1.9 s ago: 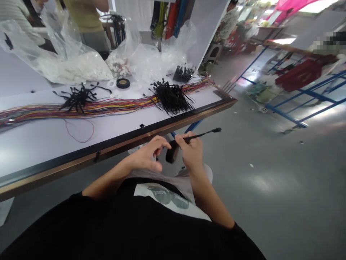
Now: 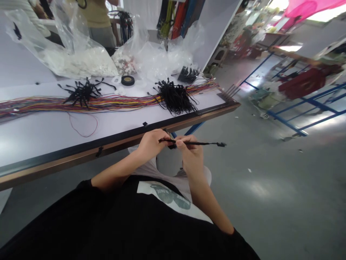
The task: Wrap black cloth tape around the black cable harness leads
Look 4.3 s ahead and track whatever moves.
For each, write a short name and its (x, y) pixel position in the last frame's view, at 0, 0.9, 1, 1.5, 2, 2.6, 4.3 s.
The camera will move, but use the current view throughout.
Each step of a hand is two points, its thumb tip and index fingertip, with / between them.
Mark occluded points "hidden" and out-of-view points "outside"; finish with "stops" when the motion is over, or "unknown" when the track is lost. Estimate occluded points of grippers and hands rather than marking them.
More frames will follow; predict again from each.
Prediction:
black cloth tape roll: (171, 141) (171, 145) (170, 144) (168, 146) (166, 149) (168, 152) (188, 125)
black cable harness lead: (192, 143) (165, 125) (162, 126) (157, 131) (164, 134) (161, 138) hidden
left hand: (169, 141)/(169, 144) (168, 141)/(165, 139) (166, 142)/(162, 144) (163, 145)/(160, 150) (160, 150)/(161, 152) (162, 153)/(160, 158) (130, 116)/(129, 121)
right hand: (176, 140)/(179, 144) (169, 145)/(164, 136) (168, 146)/(164, 136) (167, 146)/(165, 139) (165, 150)/(164, 146) (166, 151)/(164, 148) (180, 120)/(177, 121)

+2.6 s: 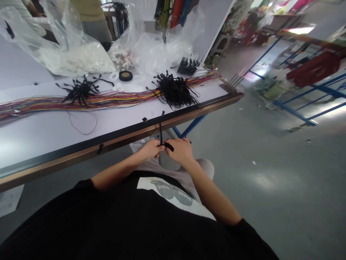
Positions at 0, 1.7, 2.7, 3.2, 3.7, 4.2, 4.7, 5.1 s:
black cloth tape roll: (169, 147) (188, 119) (161, 125) (170, 126) (170, 130) (170, 131) (178, 134) (176, 133)
black cable harness lead: hidden (138, 107) (155, 107) (159, 116) (161, 125) (161, 129) (168, 128) (169, 128)
left hand: (163, 148)/(161, 153) (129, 112)/(128, 117) (159, 89)/(161, 91) (162, 117)/(163, 118) (162, 126)/(169, 123) (162, 127)/(163, 132) (168, 127)/(168, 131) (169, 131)/(173, 127)
right hand: (167, 146)/(165, 143) (180, 114)/(177, 115) (154, 119)/(154, 122) (170, 130)/(170, 117) (170, 131)/(173, 125) (166, 134)/(169, 129) (175, 130)/(170, 130) (173, 130)/(170, 134)

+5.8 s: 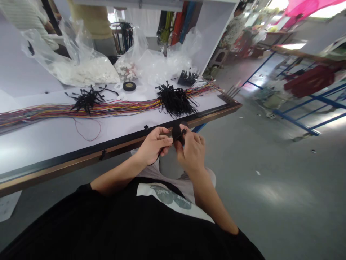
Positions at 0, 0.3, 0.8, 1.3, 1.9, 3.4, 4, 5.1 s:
black cloth tape roll: (177, 134) (167, 131) (177, 145) (170, 132) (159, 135) (173, 127) (166, 130) (171, 129)
black cable harness lead: (165, 145) (164, 150) (170, 138) (168, 141) (176, 141) (176, 141) (179, 142) (185, 139)
left hand: (174, 139)/(167, 133) (175, 148)/(168, 147) (172, 141)/(171, 142) (168, 140)/(167, 144) (167, 152)/(169, 138) (173, 143)/(167, 140) (174, 138)/(171, 138) (173, 142)/(169, 134)
right hand: (177, 140)/(175, 124) (175, 142)/(170, 133) (176, 139)/(174, 138) (173, 138)/(174, 139) (179, 136)/(180, 141) (179, 138)/(182, 144) (178, 139)/(179, 140) (177, 136)/(180, 140)

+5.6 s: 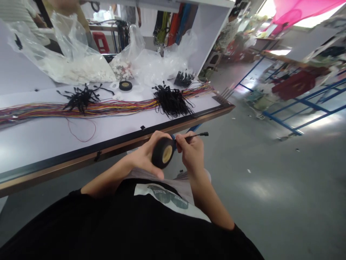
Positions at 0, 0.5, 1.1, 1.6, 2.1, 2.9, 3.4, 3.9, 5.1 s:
black cloth tape roll: (163, 152) (166, 132) (158, 135) (165, 153) (165, 130) (163, 131) (167, 152) (166, 131) (168, 140)
black cable harness lead: (185, 138) (184, 139) (186, 142) (187, 144) (191, 140) (193, 142) (194, 143) (195, 141) (197, 138)
left hand: (169, 170)/(169, 143) (166, 140)/(167, 145) (166, 143)/(170, 140) (174, 147)/(167, 146) (166, 144)/(167, 142) (169, 140)/(171, 136) (172, 147)/(168, 144) (166, 141)/(161, 135) (165, 143)/(165, 147)

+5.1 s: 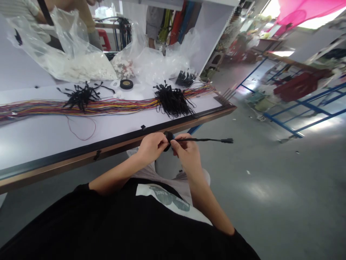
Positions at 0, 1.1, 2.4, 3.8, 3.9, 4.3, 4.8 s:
black cloth tape roll: (169, 140) (171, 159) (165, 142) (167, 136) (167, 137) (171, 137) (161, 138)
black cable harness lead: (197, 139) (195, 139) (157, 126) (168, 126) (169, 126) (183, 128) (183, 135)
left hand: (165, 143)/(165, 147) (171, 148)/(168, 147) (160, 146)/(160, 144) (158, 138)/(154, 147) (160, 142)/(154, 145) (158, 142)/(158, 144) (166, 144)/(161, 148)
right hand: (173, 139)/(175, 140) (172, 144)/(175, 147) (163, 145)/(161, 138) (163, 129)/(166, 135) (164, 129)/(168, 136) (163, 133)/(163, 134) (167, 143)/(169, 141)

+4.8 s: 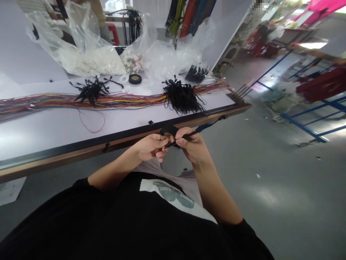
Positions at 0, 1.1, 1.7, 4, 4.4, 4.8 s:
black cloth tape roll: (169, 134) (175, 142) (172, 141) (180, 133) (174, 137) (170, 136)
black cable harness lead: (194, 132) (165, 120) (157, 120) (92, 94) (95, 97) (95, 97)
left hand: (174, 140)/(169, 145) (169, 133)/(167, 134) (164, 136)/(158, 141) (108, 98)/(99, 103) (168, 132)/(166, 133) (138, 131)/(137, 137)
right hand: (176, 140)/(178, 138) (167, 138)/(165, 136) (164, 139)/(161, 141) (179, 127)/(175, 125) (166, 133)/(160, 128) (166, 136)/(165, 122)

